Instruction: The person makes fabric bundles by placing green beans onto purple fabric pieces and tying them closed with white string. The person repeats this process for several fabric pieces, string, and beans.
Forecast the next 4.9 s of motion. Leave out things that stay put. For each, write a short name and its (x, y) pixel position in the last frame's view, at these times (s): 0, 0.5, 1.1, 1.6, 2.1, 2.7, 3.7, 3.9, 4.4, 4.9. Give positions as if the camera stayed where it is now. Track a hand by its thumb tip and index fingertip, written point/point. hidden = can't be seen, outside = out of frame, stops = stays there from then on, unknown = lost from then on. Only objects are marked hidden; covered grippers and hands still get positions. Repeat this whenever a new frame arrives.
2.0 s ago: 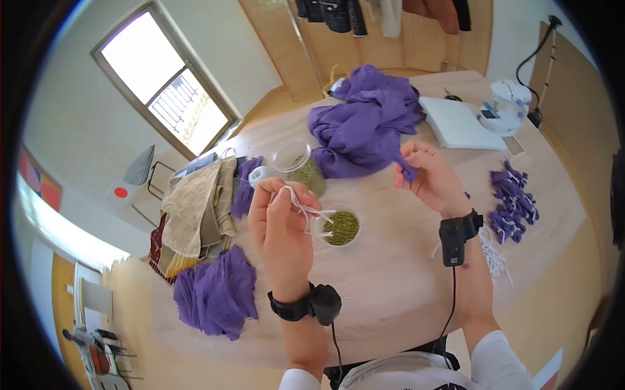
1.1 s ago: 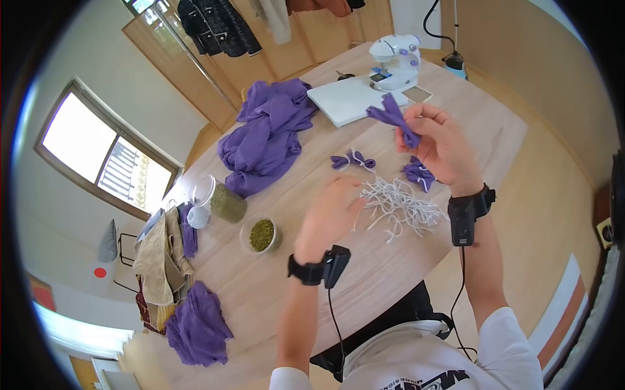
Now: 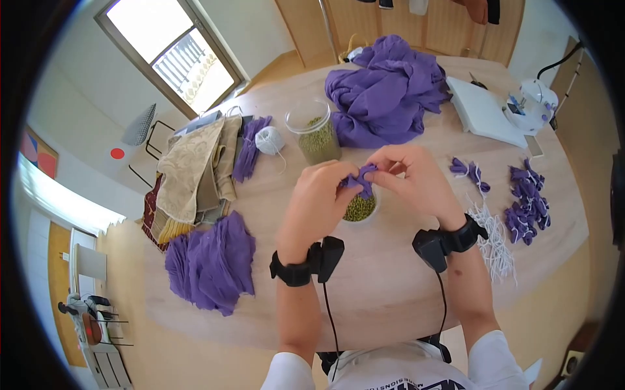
purple fabric piece: (361, 179) (354, 193) (362, 189) (360, 189) (351, 174) (348, 179) (354, 162) (354, 165) (355, 159) (341, 171)
left hand: (358, 188)/(357, 177) (333, 199)/(333, 189) (342, 207)/(339, 190) (357, 184)/(353, 168) (344, 171)/(341, 166) (341, 170)/(341, 167) (347, 171)/(338, 163) (353, 173)/(344, 164) (334, 167)/(328, 166) (328, 172)/(333, 163)
right hand: (369, 176)/(371, 172) (374, 174)/(383, 169) (384, 163)/(379, 159) (378, 167)/(366, 163) (359, 176)/(366, 155) (352, 179)/(356, 166) (365, 165)/(364, 158) (362, 170)/(361, 161) (371, 159)/(370, 147) (343, 207)/(358, 142)

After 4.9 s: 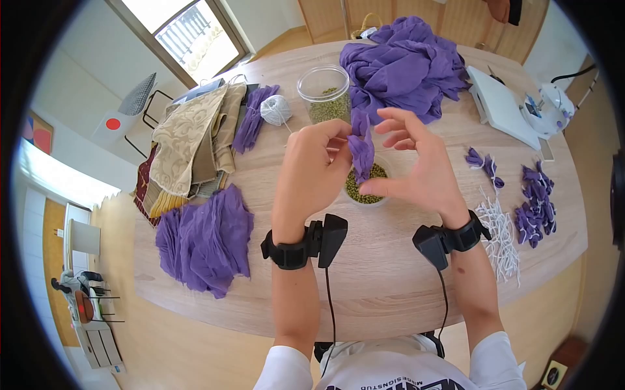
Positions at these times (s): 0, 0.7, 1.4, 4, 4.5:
purple fabric piece: (361, 146) (385, 136) (344, 176) hidden hidden
left hand: (347, 147)/(352, 137) (352, 132)/(348, 136) (306, 143)/(310, 147) (355, 188)/(355, 189) (355, 189)/(356, 193)
right hand: (363, 188)/(383, 117) (415, 118)/(412, 116) (367, 163)/(370, 153) unknown

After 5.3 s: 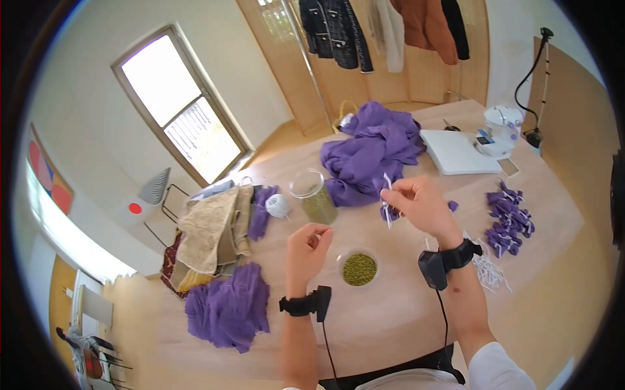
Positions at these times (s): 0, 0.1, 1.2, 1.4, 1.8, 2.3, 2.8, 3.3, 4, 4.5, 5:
purple fabric piece: (390, 203) (373, 214) (344, 229) (335, 230) (334, 236) (331, 233) (333, 230) (329, 231) (329, 231) (331, 231) (326, 234)
white string: (389, 202) (371, 207) (346, 226) (335, 226) (329, 238) (326, 233) (328, 230) (322, 230) (324, 231) (327, 231) (323, 235)
left hand: (331, 235)/(330, 233) (333, 232)/(331, 228) (338, 242)/(340, 238) (332, 243)/(331, 239) (324, 248)/(320, 244) (328, 246)/(321, 242) (328, 246)/(324, 241) (325, 247)/(320, 243) (326, 247)/(322, 242) (327, 248)/(323, 241) (321, 247)/(314, 241)
right hand: (384, 194)/(391, 205) (366, 202)/(376, 212) (341, 227)/(345, 233) (339, 233)/(333, 215) (340, 243)/(331, 233) (341, 248)/(331, 235) (341, 244)/(332, 230) (336, 248)/(329, 235) (338, 247)/(333, 234) (337, 245)/(331, 234) (342, 240)/(336, 230)

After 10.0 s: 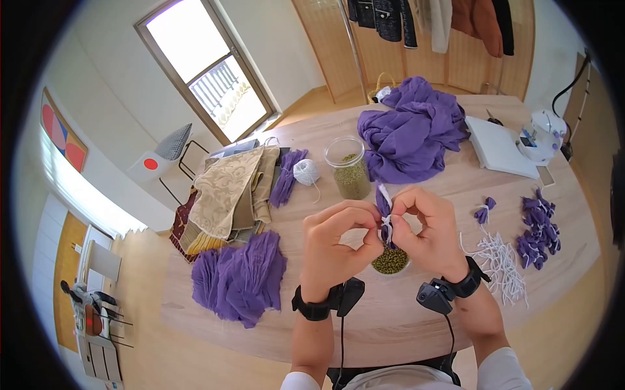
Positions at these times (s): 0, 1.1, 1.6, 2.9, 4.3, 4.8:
purple fabric piece: (385, 214) (375, 205) (368, 208) (393, 212) (503, 205) (396, 225)
white string: (387, 219) (379, 206) (378, 217) (343, 204) hidden hidden
left hand: (376, 230)/(373, 224) (366, 215)/(365, 208) (361, 206)/(366, 203) (309, 204)/(313, 202) (462, 216)/(462, 202) (376, 235)/(378, 231)
right hand: (390, 224)/(396, 215) (376, 229)/(383, 205) (378, 232)/(381, 208) (411, 223)/(400, 216) (504, 214)/(502, 206) (403, 219)/(399, 219)

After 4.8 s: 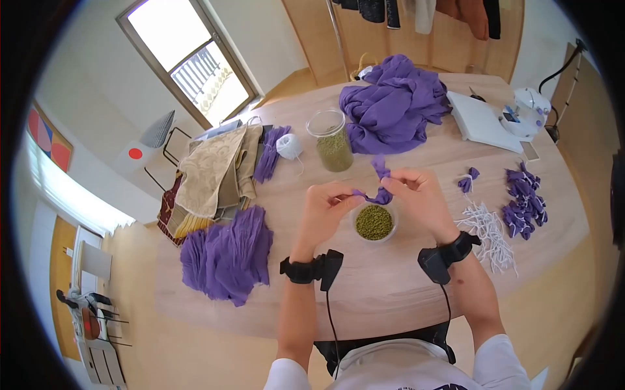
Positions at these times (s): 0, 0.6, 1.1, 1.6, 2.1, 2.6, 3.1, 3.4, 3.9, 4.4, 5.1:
purple fabric piece: (379, 189) (378, 201) (374, 196) (363, 195) (360, 195) (366, 191) (367, 204) (360, 198) (367, 189) (359, 178) (382, 197)
left hand: (360, 200)/(361, 196) (367, 210)/(359, 197) (366, 198)/(363, 196) (355, 196)/(351, 191) (353, 195)/(351, 190) (368, 198)/(362, 194) (354, 196)/(358, 187) (352, 192)/(358, 186) (358, 188)/(356, 178) (347, 177)/(341, 159) (351, 191)/(348, 176)
right hand: (385, 182)/(381, 183) (378, 191)/(377, 184) (377, 198)/(381, 192) (373, 200)/(374, 191) (371, 203)/(373, 196) (371, 203)/(377, 196) (382, 198)/(387, 194) (380, 190)/(379, 185) (374, 191)/(376, 189) (377, 176)/(375, 181) (400, 175)/(399, 180)

